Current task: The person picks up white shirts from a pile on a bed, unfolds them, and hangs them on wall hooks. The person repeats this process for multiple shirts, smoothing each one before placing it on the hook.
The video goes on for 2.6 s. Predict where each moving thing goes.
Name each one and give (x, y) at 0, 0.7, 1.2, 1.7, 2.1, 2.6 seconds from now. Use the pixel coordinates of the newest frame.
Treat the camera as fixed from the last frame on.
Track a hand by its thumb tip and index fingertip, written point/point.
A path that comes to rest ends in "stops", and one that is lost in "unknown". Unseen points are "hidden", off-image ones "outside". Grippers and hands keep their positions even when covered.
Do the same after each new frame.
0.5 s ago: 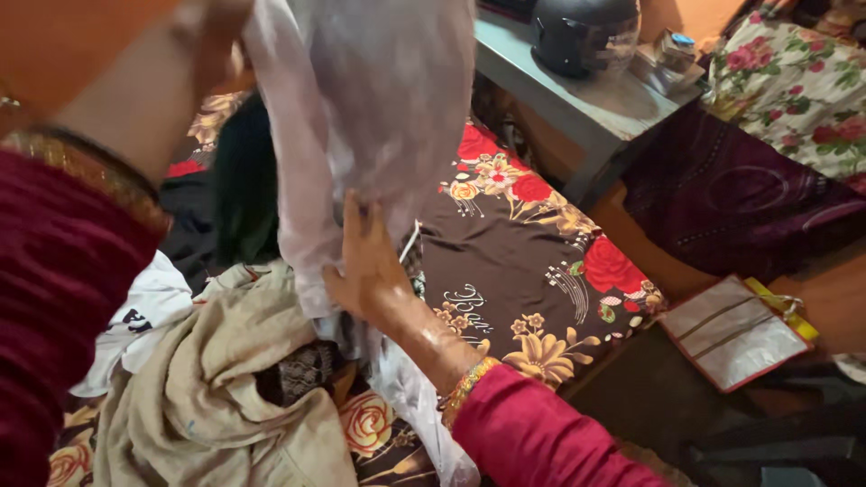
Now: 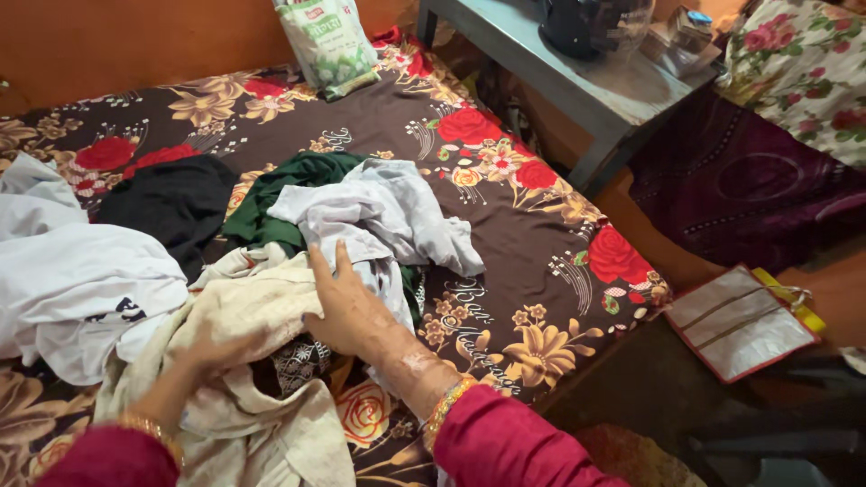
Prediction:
cream garment: (237, 365) (215, 273) (237, 313) (165, 213) (187, 240) (166, 256)
mustard yellow garment: hidden (336, 424) (336, 424) (281, 302) (244, 337) (244, 337)
left hand: (240, 318)/(208, 316) (114, 24)/(109, 22) (266, 363)/(229, 348) (56, 153)/(47, 156) (168, 257)/(87, 267) (314, 331)/(274, 282)
right hand: (311, 323)/(321, 244) (304, 350)/(312, 263) (302, 363)/(307, 284) (303, 378)/(301, 301) (310, 373)/(313, 304) (318, 373)/(319, 306)

